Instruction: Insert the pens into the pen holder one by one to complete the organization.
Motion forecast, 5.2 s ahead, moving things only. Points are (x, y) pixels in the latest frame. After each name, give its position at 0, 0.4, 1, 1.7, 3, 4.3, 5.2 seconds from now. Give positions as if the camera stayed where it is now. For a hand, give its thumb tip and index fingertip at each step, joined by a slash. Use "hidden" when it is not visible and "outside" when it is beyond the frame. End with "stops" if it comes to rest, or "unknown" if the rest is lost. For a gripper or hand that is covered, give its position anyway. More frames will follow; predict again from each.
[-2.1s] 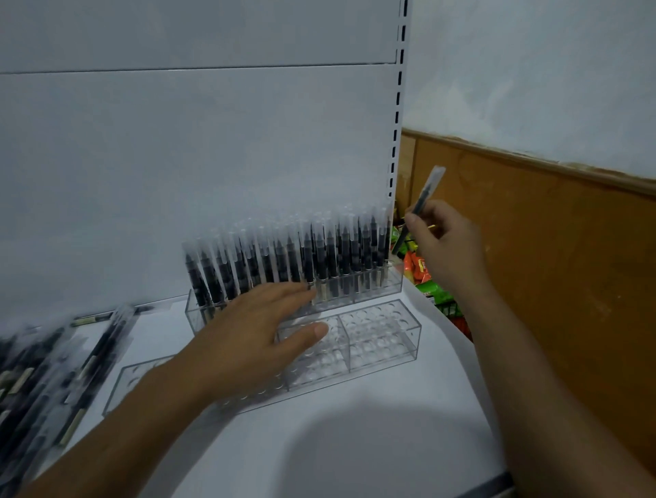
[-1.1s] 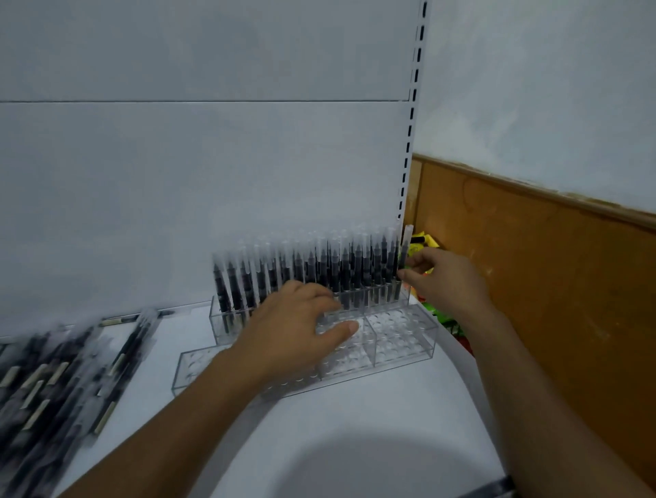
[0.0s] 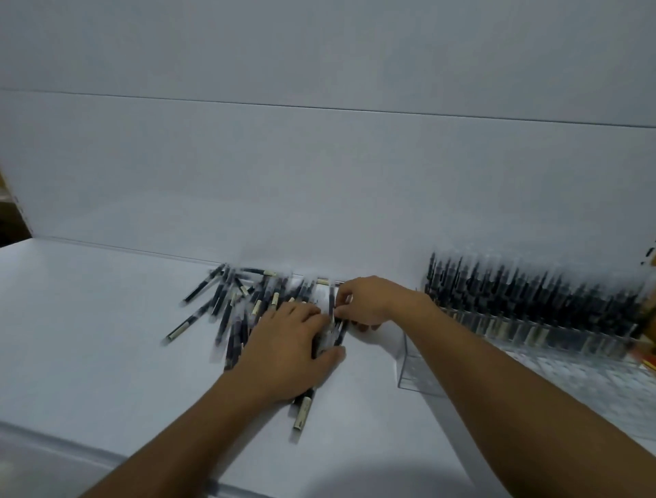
black pen with clear cap: (332, 303) (359, 274) (396, 265) (454, 280) (497, 278) (444, 306) (434, 300)
black pen with clear cap: hidden hidden hidden (354, 320) (426, 313) (436, 286) (459, 300)
black pen with clear cap: hidden hidden hidden (351, 312) (405, 318) (412, 296) (415, 294)
left hand: (344, 345)/(332, 317) (346, 317)/(332, 308) (353, 303)/(338, 297) (364, 334)/(345, 329) (444, 359)/(431, 332) (426, 299)/(429, 316) (428, 300)/(431, 315)
right hand: (333, 311)/(338, 311) (363, 288)/(360, 286) (407, 281)/(396, 269) (458, 303)/(460, 284) (495, 277)/(496, 275) (461, 298)/(452, 294) (455, 297)/(457, 307)

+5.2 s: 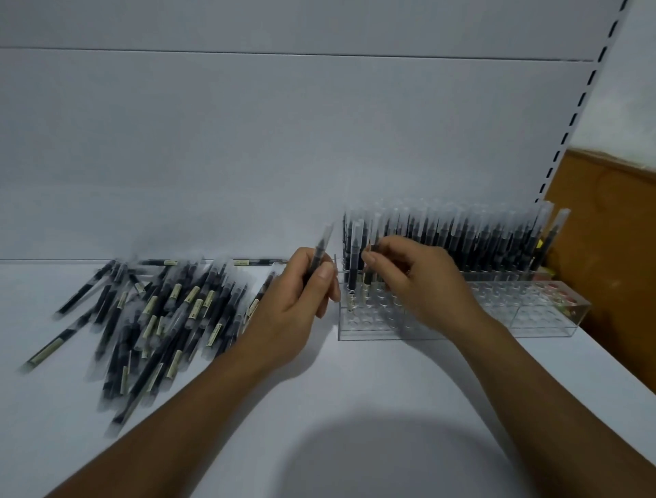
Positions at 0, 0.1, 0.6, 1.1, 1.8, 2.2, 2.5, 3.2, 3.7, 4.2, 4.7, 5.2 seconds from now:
black pen with clear cap: (317, 260) (323, 265) (342, 273) (404, 238) (370, 264) (369, 265) (369, 265) (369, 265) (369, 265) (369, 265) (369, 265) hidden
black pen with clear cap: hidden hidden hidden hidden hidden hidden hidden (278, 343) (301, 363) (315, 359) (325, 351) (434, 229)
black pen with clear cap: hidden hidden hidden hidden hidden hidden (219, 367) (267, 433) (260, 416) (258, 368) (261, 333) (346, 262)
black pen with clear cap: hidden hidden hidden hidden hidden hidden hidden (269, 352) (281, 370) (271, 367) (260, 328) (336, 259)
left hand: (330, 265)/(338, 280) (338, 267)/(346, 281) (348, 277)/(344, 300) (373, 310)/(356, 282) (357, 304)/(343, 279) (313, 285)/(313, 255) (254, 269)/(253, 299) (257, 290)/(255, 306) (281, 370)/(267, 307) (295, 366)/(259, 340) (254, 338)/(252, 350) (333, 279)/(349, 274)
right hand: (364, 257)/(368, 268) (360, 264)/(364, 274) (341, 280)/(332, 267) (411, 217)/(406, 224) (362, 257)/(368, 264) (370, 257)/(378, 277) (223, 348)/(228, 319) (267, 412)/(256, 359) (304, 385)/(293, 381) (334, 369)/(325, 365) (343, 363)/(327, 345) (421, 246)/(434, 238)

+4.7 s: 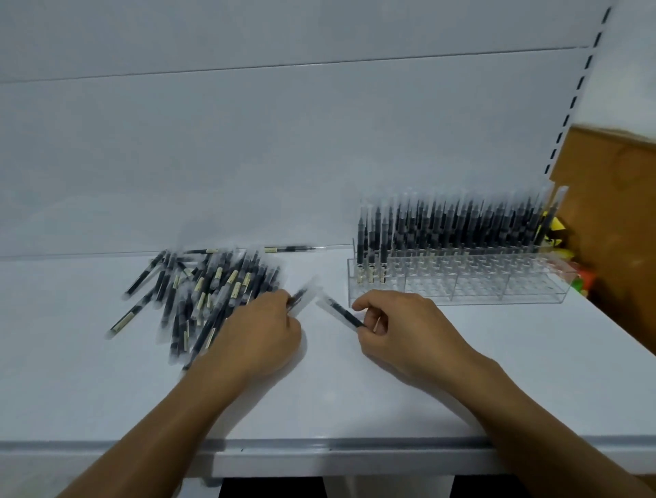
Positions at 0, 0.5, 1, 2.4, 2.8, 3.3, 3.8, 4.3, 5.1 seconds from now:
black pen with clear cap: (347, 315) (437, 208) (407, 223) hidden hidden hidden hidden hidden hidden
black pen with clear cap: (294, 301) (362, 238) (378, 241) (434, 217) (406, 240) hidden hidden hidden hidden
black pen with clear cap: (293, 297) (354, 236) (372, 237) (376, 241) (378, 239) (393, 240) (445, 217) (421, 241) hidden
left hand: (288, 306)/(287, 316) (352, 254)/(365, 249) (370, 257)/(383, 252) (376, 258)/(393, 251) (379, 256)/(394, 249) (394, 263)/(394, 240) (380, 270)/(357, 249) (380, 271)/(357, 250) (282, 244)/(285, 235)
right hand: (363, 324)/(349, 310) (426, 223)/(436, 216) (397, 236)/(409, 230) (448, 197)/(442, 196) (406, 237)/(406, 235) (403, 233)/(397, 234) (446, 206)/(447, 206) (415, 233)/(422, 236) (260, 314)/(267, 318)

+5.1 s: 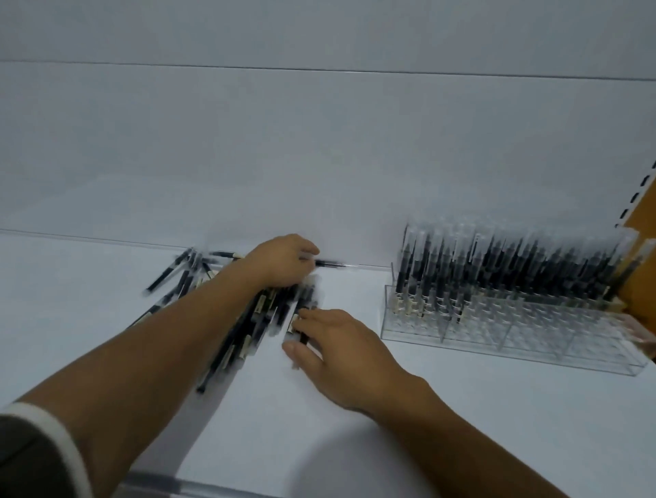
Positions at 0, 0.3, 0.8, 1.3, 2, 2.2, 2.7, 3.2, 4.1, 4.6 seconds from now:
black pen with clear cap: (306, 329) (311, 357) (320, 367) (335, 355) (395, 288) (513, 234) (513, 250) (496, 281) hidden hidden
black pen with clear cap: (320, 263) (329, 264) (330, 223) (307, 286) (343, 236) (411, 248) (483, 274) (482, 273) (531, 258) (505, 281)
black pen with clear cap: hidden (297, 313) (297, 313) (306, 314) (325, 244) (394, 259) (459, 284) (457, 284) (464, 288) (473, 292)
left hand: (313, 258)/(317, 249) (323, 258)/(330, 258) (335, 217)/(333, 218) (316, 299)/(292, 299) (335, 240)/(334, 260) (402, 265)/(404, 272) (467, 294)/(467, 296) (465, 295)/(469, 297) (455, 286)/(476, 303) (464, 289)/(485, 309)
right hand: (286, 339)/(292, 342) (299, 330)/(299, 328) (305, 339)/(324, 347) (326, 335)/(334, 332) (383, 290)/(396, 269) (502, 236)/(521, 206) (499, 258)/(515, 246) (503, 270)/(506, 274) (537, 243)/(537, 247) (500, 276)/(506, 286)

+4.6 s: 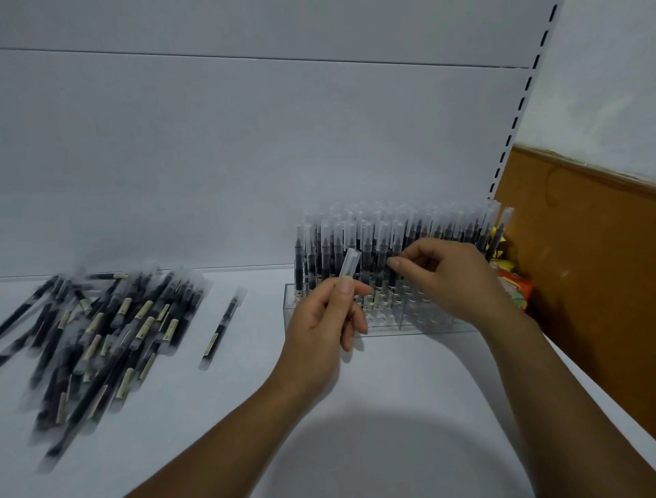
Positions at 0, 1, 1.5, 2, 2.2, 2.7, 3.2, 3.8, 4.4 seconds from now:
black pen with clear cap: (343, 281) (431, 245) (430, 237) (408, 263) (408, 266) hidden hidden hidden hidden
black pen with clear cap: (222, 329) (222, 329) (222, 329) (222, 329) (222, 329) (222, 329) (227, 320) (250, 364) (242, 342)
left hand: (347, 278)/(372, 294) (388, 318)/(389, 292) (381, 339)/(384, 291) (379, 337)/(376, 289) (380, 336)/(379, 288) (204, 300)/(211, 284) (195, 348)/(195, 301) (218, 311)/(192, 321) (204, 309)/(185, 322)
right hand: (389, 259)/(398, 267) (456, 197)/(447, 207) (445, 207)/(442, 208) (398, 249)/(407, 257) (400, 250)/(412, 258) (228, 343)/(226, 325) (206, 338)/(220, 348) (222, 343)/(233, 333) (230, 330)/(232, 313)

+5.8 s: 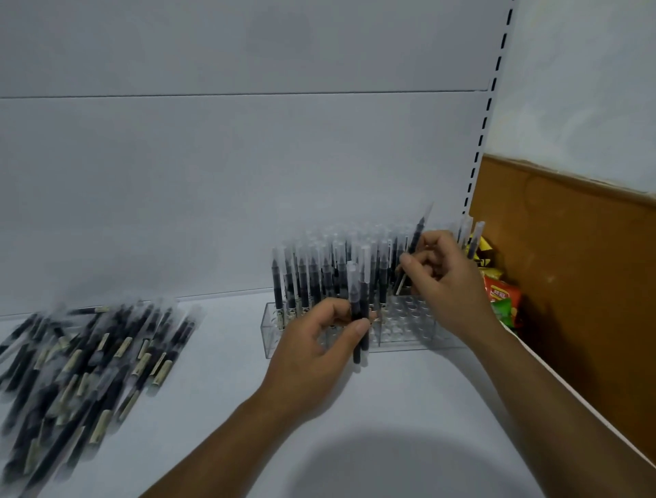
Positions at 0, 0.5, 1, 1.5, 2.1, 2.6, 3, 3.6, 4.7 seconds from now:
black pen with clear cap: (413, 246) (399, 276) hidden hidden hidden hidden hidden hidden hidden
black pen with clear cap: (366, 298) (368, 300) (371, 298) (449, 234) (396, 277) hidden hidden hidden hidden
black pen with clear cap: (355, 311) (358, 317) (360, 316) (358, 313) (344, 312) (348, 317) (369, 298) (416, 275) hidden
left hand: (366, 319)/(371, 320) (369, 323)/(374, 320) (369, 321)/(373, 322) (363, 323)/(366, 323) (349, 316)/(347, 327) (360, 320)/(350, 329) (376, 330)/(364, 304) (381, 354)/(370, 305) (161, 365)/(168, 335)
right hand: (402, 258)/(412, 252) (391, 281)/(401, 276) (385, 291)/(383, 289) (441, 238)/(442, 239) (392, 274)/(400, 276) (401, 269)/(407, 278) (376, 280)/(376, 290) (415, 258)/(420, 264) (219, 378)/(205, 361)

